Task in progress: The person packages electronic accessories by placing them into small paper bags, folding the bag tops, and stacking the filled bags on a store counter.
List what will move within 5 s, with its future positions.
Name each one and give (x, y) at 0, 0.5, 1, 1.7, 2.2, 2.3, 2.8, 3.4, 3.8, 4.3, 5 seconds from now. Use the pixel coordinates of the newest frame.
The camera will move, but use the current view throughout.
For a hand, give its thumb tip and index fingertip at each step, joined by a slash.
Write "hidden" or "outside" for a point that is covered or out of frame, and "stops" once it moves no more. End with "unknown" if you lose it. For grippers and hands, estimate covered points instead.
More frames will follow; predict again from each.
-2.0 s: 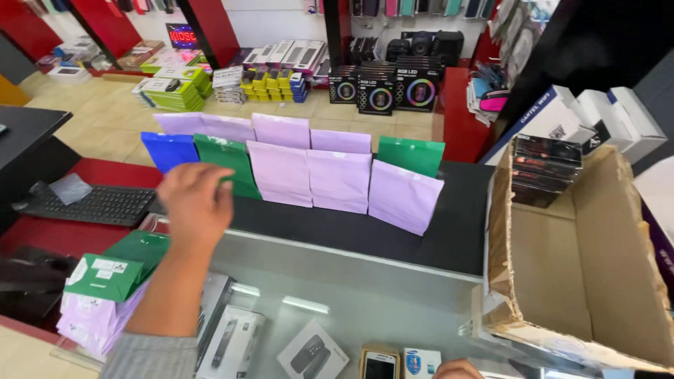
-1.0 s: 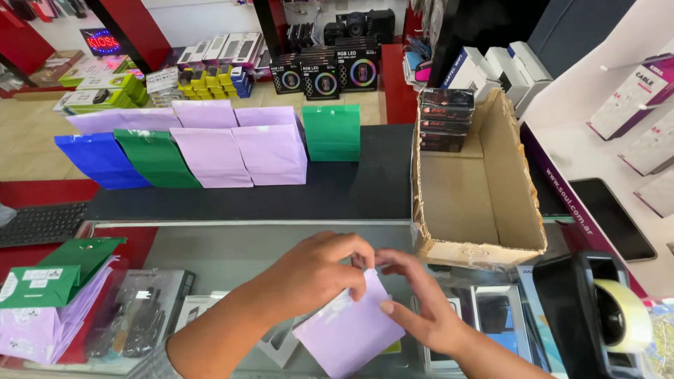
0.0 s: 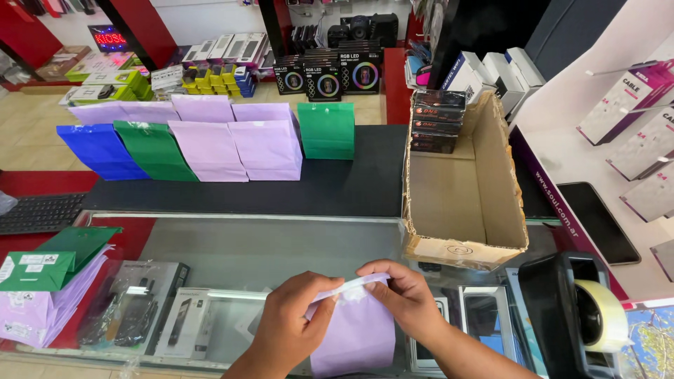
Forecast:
lilac paper bag: (354, 328) (359, 334) (356, 334) (355, 330) (345, 306) (342, 296) (361, 325) (352, 325) (354, 328) stops
left hand: (328, 294)/(338, 283) (329, 298)/(331, 302) (334, 293)/(336, 291) (338, 291)/(336, 302) (321, 272)/(322, 285) (312, 267)/(313, 280) (340, 281)/(342, 293) (340, 287)/(342, 297) (345, 299)/(345, 307) (343, 295)/(346, 293) (341, 291)/(346, 291)
right hand: (369, 282)/(360, 276) (368, 289)/(362, 284) (365, 293)/(360, 285) (371, 295)/(376, 273) (358, 321)/(358, 318) (365, 312)/(369, 312) (364, 286)/(357, 284) (367, 288)/(366, 295) (365, 299)/(360, 299) (360, 304)/(368, 313) (362, 312)/(358, 309)

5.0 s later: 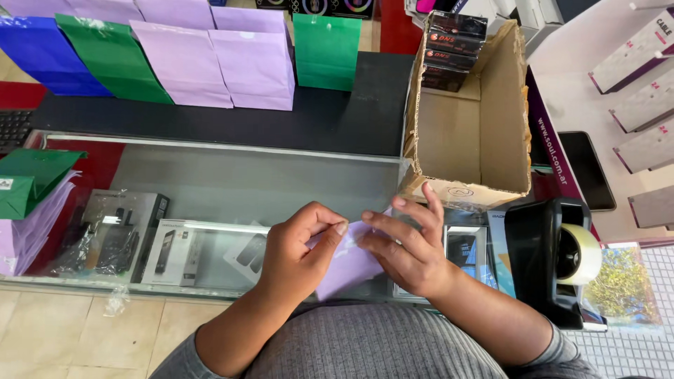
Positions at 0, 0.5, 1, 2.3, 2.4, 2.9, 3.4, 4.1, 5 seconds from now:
lilac paper bag: (349, 261) (331, 220) (349, 240) (383, 231) (390, 230) (401, 227) (382, 233) (339, 222) (234, 169)
left hand: (341, 223)/(347, 224) (316, 214)/(319, 217) (325, 221)/(318, 225) (179, 239)/(166, 231) (102, 263)/(106, 258) (108, 290)/(117, 287) (132, 311)/(114, 296) (285, 247)/(308, 231) (146, 185)/(149, 113)
right hand: (361, 244)/(357, 242) (448, 278)/(461, 286) (449, 296)/(475, 292) (425, 222)/(419, 225) (434, 218)/(435, 221) (445, 214)/(449, 212) (411, 235)/(422, 214) (395, 225)/(403, 225) (469, 239)/(421, 213)

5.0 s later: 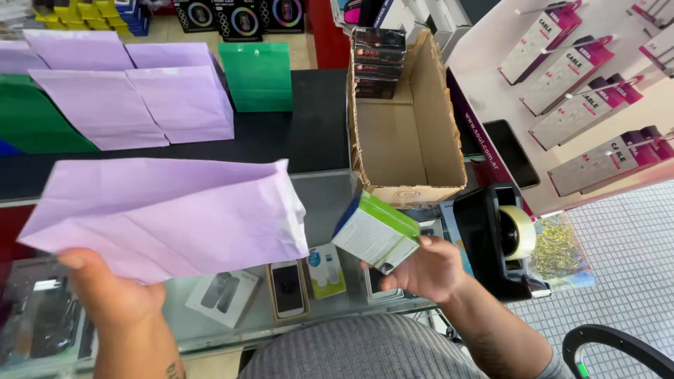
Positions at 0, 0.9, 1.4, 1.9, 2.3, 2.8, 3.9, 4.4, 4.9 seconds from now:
lilac paper bag: (174, 219) (258, 193) (269, 190) (322, 215) (319, 252) (310, 270) outside outside outside
small green and blue product box: (376, 233) (416, 74) (404, 65) (407, 73) stops
left hand: (70, 261)/(63, 177) (198, 201)/(217, 181) (201, 200)/(230, 191) (292, 262)/(266, 239) (285, 288)/(275, 283) (293, 299)/(290, 278) outside outside (98, 95)/(84, 62)
right hand: (421, 241)/(376, 223) (427, 98)/(421, 48) (418, 80)/(418, 37) (342, 279)/(341, 232) (336, 279)/(334, 244) (340, 275)/(348, 245) (339, 270)/(328, 263) (341, 275)/(335, 271) (332, 278)/(328, 277)

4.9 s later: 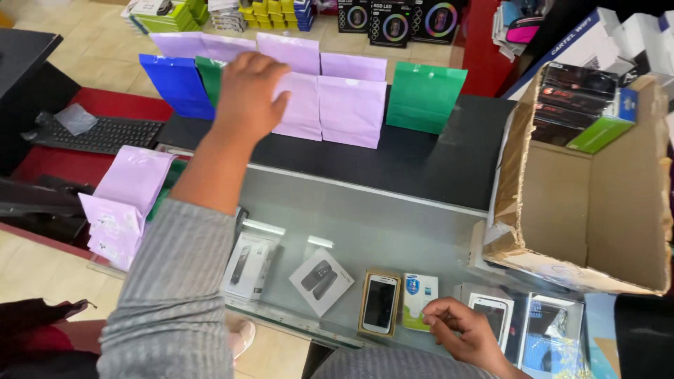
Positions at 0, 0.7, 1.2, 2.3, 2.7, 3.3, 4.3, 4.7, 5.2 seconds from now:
lilac paper bag: (352, 112) (386, 252) (410, 320) (408, 328) (410, 329) (404, 320) (416, 334) (449, 320) (459, 331)
left hand: (288, 94)/(287, 66) (373, 209)/(376, 232) (388, 312)/(411, 265) (402, 292)/(407, 290) (403, 288)/(420, 288) (406, 289)/(404, 288) (317, 257)/(323, 246) (214, 292)/(219, 287) (246, 317)/(234, 293)
right hand: (430, 319)/(426, 315) (455, 302)/(455, 291) (441, 290)/(437, 269) (428, 299)/(432, 269) (426, 297)/(436, 260) (417, 311)/(434, 259) (442, 321)/(434, 318) (473, 304)/(465, 301) (491, 325)/(486, 307)

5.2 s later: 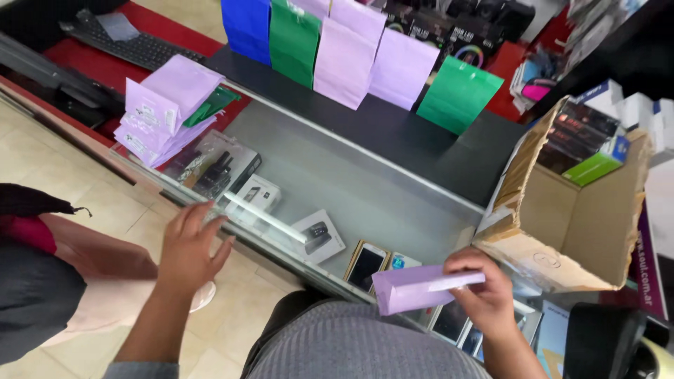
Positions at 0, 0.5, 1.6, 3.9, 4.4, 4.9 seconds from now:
lilac paper bag: (421, 288) (402, 265) (435, 244) hidden (321, 209) (409, 227)
left hand: (230, 239)/(224, 215) (365, 306)/(383, 261) (437, 232)/(436, 181) unknown
right hand: (451, 281)/(450, 268) (451, 255)/(461, 249) (467, 288)/(453, 261) (566, 197)/(628, 158) (577, 201)/(617, 157) (443, 303)/(452, 276)

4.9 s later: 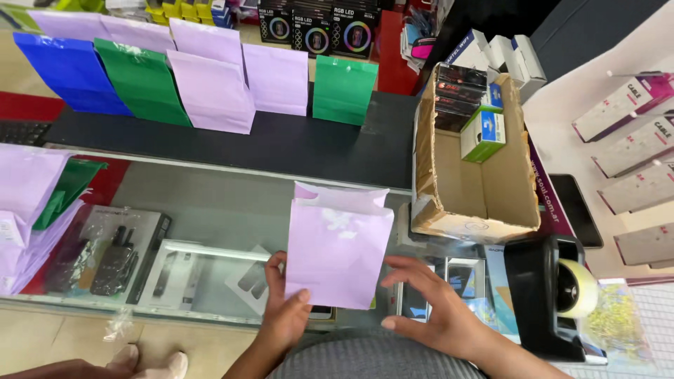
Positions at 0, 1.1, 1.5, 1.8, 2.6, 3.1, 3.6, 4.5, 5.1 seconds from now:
lilac paper bag: (336, 247) (346, 296) (325, 299) (315, 304) (186, 284) (140, 260) (116, 270) (69, 284) (117, 259)
left hand: (306, 291)/(285, 260) (326, 316)/(322, 289) (302, 325)/(297, 290) (289, 324)/(287, 294) (157, 263)/(162, 262) (143, 250)/(148, 255) (57, 272)/(88, 242) (83, 278)/(77, 283) (68, 332)/(53, 290)
right hand: (385, 320)/(386, 289) (375, 284)/(400, 278) (434, 224)/(413, 204) (352, 274)/(348, 241) (201, 253)/(189, 256) (139, 255)/(136, 257) (143, 255)/(144, 249) (133, 270)/(142, 281) (140, 280)/(148, 287)

